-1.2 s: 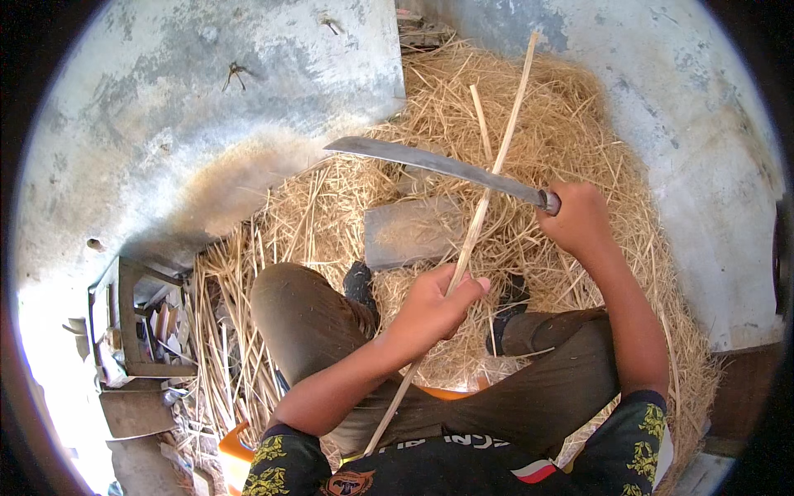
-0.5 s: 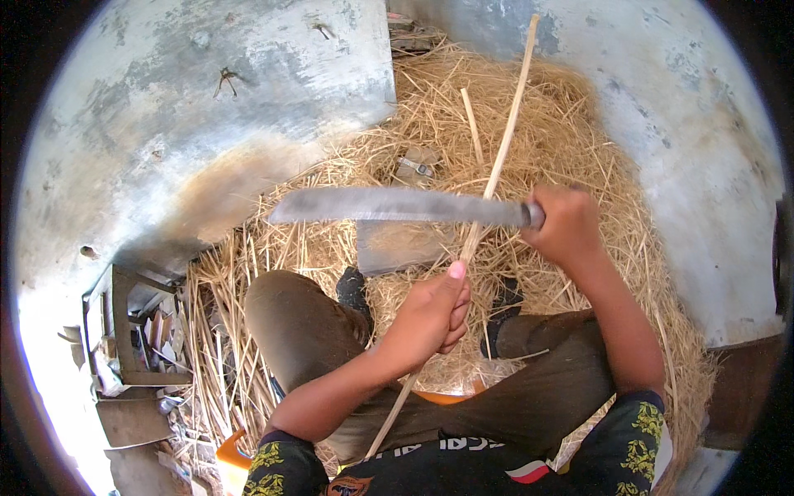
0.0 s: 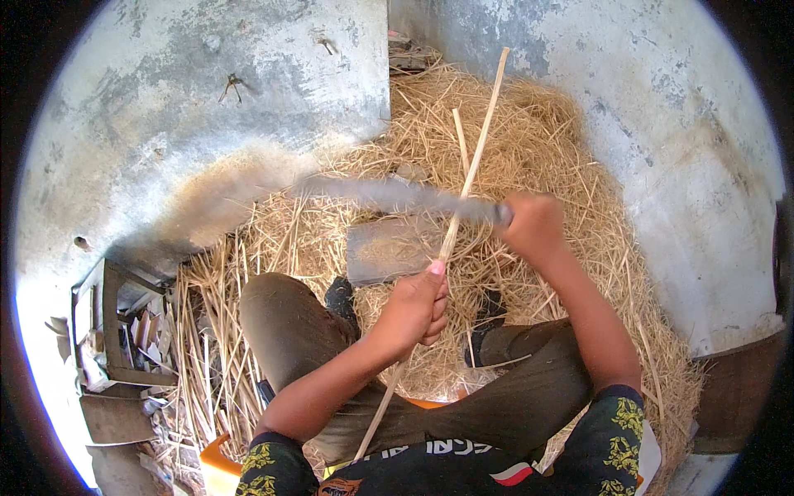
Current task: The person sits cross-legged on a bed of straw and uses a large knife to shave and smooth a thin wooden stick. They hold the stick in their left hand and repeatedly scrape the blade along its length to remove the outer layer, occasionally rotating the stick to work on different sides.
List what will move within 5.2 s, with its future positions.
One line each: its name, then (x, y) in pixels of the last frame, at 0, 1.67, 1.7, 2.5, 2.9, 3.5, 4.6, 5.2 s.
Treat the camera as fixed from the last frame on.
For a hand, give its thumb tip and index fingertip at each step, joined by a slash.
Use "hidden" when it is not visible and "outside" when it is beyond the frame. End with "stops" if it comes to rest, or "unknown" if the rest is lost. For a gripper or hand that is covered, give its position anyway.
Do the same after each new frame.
large knife with wooden handle: (422, 198) (596, 171) (594, 169) (437, 175) (414, 205) (492, 143) (493, 159) (514, 135)
long thin wooden stick: (448, 243) (483, 264) (482, 258) (442, 247) (425, 241) (446, 265) stops
left hand: (437, 257)/(432, 296) (455, 285)/(445, 319) (455, 284)/(445, 317) (441, 272)/(437, 298) (422, 257)/(424, 284) (440, 276)/(437, 301) (437, 293)/(424, 322) (436, 291)/(426, 320)
right hand: (500, 211)/(511, 215) (585, 178)/(590, 181) (589, 178)/(593, 183) (509, 208)/(519, 206) (491, 205)/(507, 210) (534, 188)/(542, 193) (559, 185)/(565, 184) (565, 168)/(571, 169)

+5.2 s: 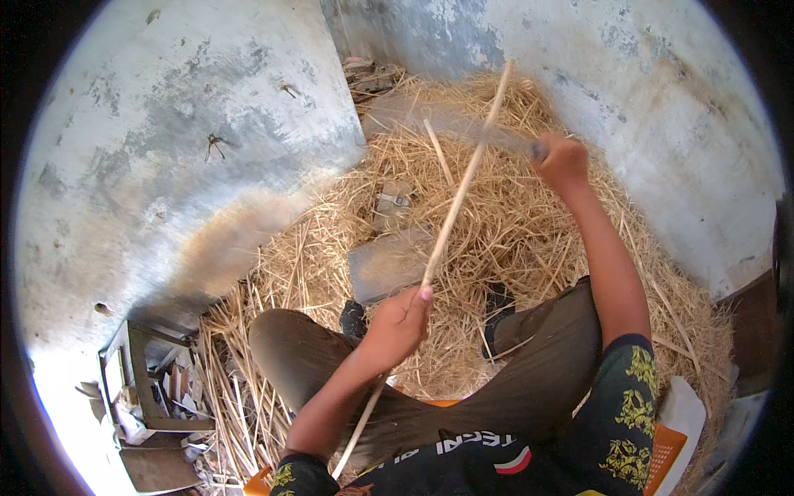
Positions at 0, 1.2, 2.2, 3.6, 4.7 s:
large knife with wooden handle: (478, 130) (585, 76) (409, 211) (474, 155) (574, 107)
long thin wooden stick: (434, 260) (424, 244) (421, 246) (449, 266) (460, 262)
left hand: (426, 289)/(423, 318) (422, 252)/(423, 276) (414, 257)/(420, 284) (443, 272)/(442, 301) (447, 278)/(439, 316)
right hand: (534, 147)/(541, 147) (587, 142)/(601, 166) (487, 217)/(496, 215) (529, 183)/(536, 182) (581, 153)/(587, 159)

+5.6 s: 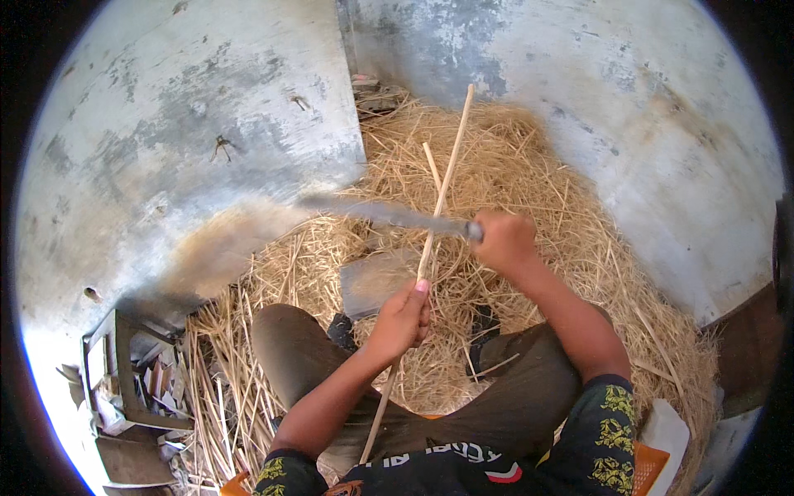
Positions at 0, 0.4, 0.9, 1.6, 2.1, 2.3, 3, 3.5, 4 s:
large knife with wooden handle: (409, 218) (481, 154) (461, 156) (399, 215) (420, 229) (548, 172) (385, 247) (396, 249) (421, 221)
long thin wooden stick: (424, 263) (444, 279) (427, 271) (403, 264) (421, 262) (442, 281) (414, 273) (412, 273) (436, 285)
left hand: (423, 285)/(427, 304) (438, 307)/(432, 319) (425, 294)/(421, 312) (404, 278)/(410, 297) (420, 284)/(421, 300) (433, 312)/(428, 328) (419, 290)/(418, 295) (414, 292)/(410, 295) (434, 305)/(431, 304)
right hand: (475, 235)/(484, 233) (514, 195)/(523, 198) (504, 196)/(513, 199) (460, 237)/(469, 233) (487, 216)/(495, 207) (550, 184)/(558, 189) (456, 242)/(460, 240) (461, 242)/(470, 239) (485, 225)/(491, 220)

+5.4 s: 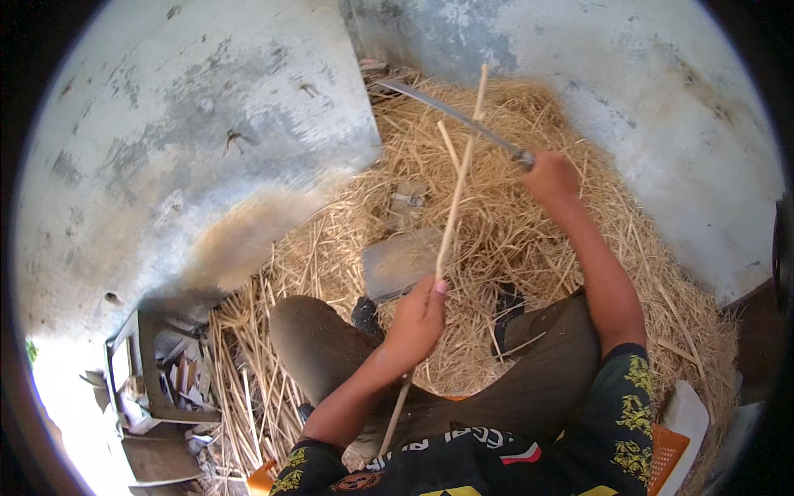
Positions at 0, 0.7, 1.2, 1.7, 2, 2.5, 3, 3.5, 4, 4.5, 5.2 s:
large knife with wooden handle: (474, 125) (615, 115) (400, 255) (467, 136) (451, 187) (536, 156) (513, 151) (504, 149) (380, 273) (398, 264) (439, 196)
long thin wooden stick: (444, 250) (408, 283) (436, 280) (465, 285) (443, 285) (443, 305) (407, 287) (408, 275) (417, 279) (420, 289) (426, 304)
left hand: (443, 283)/(441, 297) (390, 361)/(401, 380) (428, 300)/(427, 335) (442, 324)/(436, 354) (423, 336)/(420, 366) (393, 397)/(388, 425) (400, 349)/(405, 369) (399, 314)/(406, 336) (414, 291)/(418, 313) (419, 313)/(428, 325) (427, 317)/(433, 337)
right hand: (527, 167)/(536, 168) (583, 151)/(583, 176) (473, 235)/(480, 229) (513, 190)/(520, 194) (515, 194)/(521, 196) (547, 189)/(550, 192) (537, 211)/(542, 213) (504, 213)/(507, 224) (447, 252)/(461, 252) (462, 254)/(467, 252) (482, 238)/(491, 234)

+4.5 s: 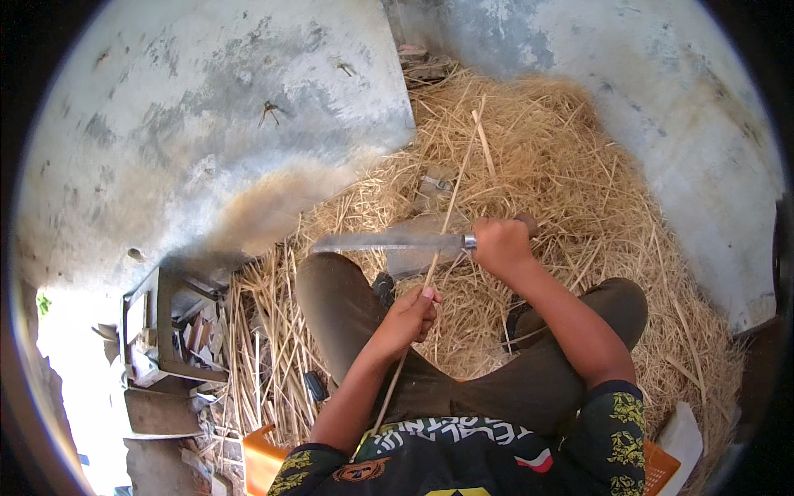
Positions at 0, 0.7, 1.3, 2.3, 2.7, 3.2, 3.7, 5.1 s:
large knife with wooden handle: (416, 241) (461, 179) (437, 198) (605, 186) (569, 174) (469, 184) (429, 222) (450, 240)
long thin wooden stick: (433, 265) (437, 280) (441, 254) (395, 285) (288, 301) (306, 163) (338, 126) (282, 107)
left hand: (430, 288)/(438, 302) (437, 293)/(441, 313) (430, 306)/(429, 324) (373, 369)/(382, 375) (308, 297)/(300, 294) (351, 195)/(342, 183) (385, 160)/(379, 145) (264, 90)/(307, 112)
right hand: (479, 236)/(484, 235) (500, 223)/(509, 221) (510, 211)/(516, 206) (623, 193)/(619, 192) (546, 189)/(550, 195) (449, 258)/(458, 276) (440, 280)/(449, 293) (442, 292)/(450, 301)

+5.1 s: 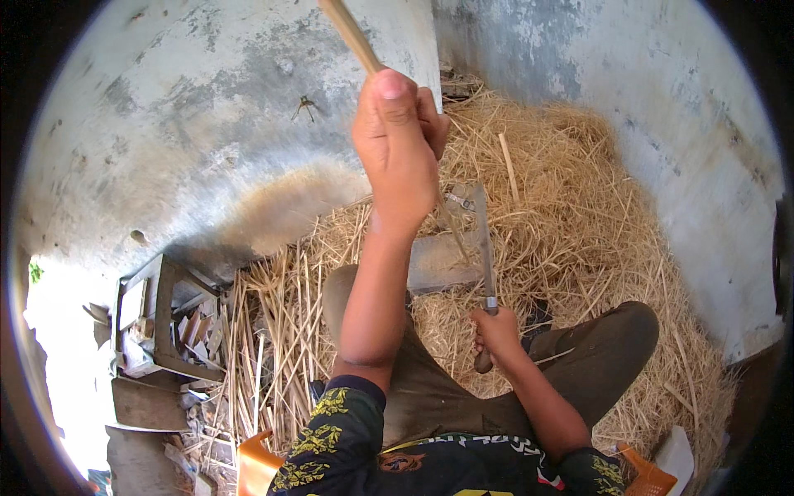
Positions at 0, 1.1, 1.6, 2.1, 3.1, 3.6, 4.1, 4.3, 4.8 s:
large knife with wooden handle: (486, 260) (483, 249) (485, 250) (494, 251) (502, 261) (541, 250) (468, 291) (505, 263) (536, 246)
long thin wooden stick: (395, 99) (371, 121) (359, 131) (352, 123) (380, 149) (349, 158) (432, 157) (395, 153) (390, 157)
left hand: (386, 75)/(413, 112) (344, 95)/(392, 136) (296, 109)/(363, 146) (298, 107)/(361, 140) (312, 94)/(375, 143) (299, 103)/(365, 158) (403, 117)/(430, 161) (355, 124)/(392, 166) (346, 131)/(389, 173)
right hand: (473, 310)/(481, 320) (476, 318)/(483, 334) (477, 320)/(486, 336) (490, 318)/(497, 335) (479, 322)/(484, 341) (515, 322)/(523, 345) (473, 335)/(481, 346) (488, 324)/(495, 337) (497, 311)/(503, 325)

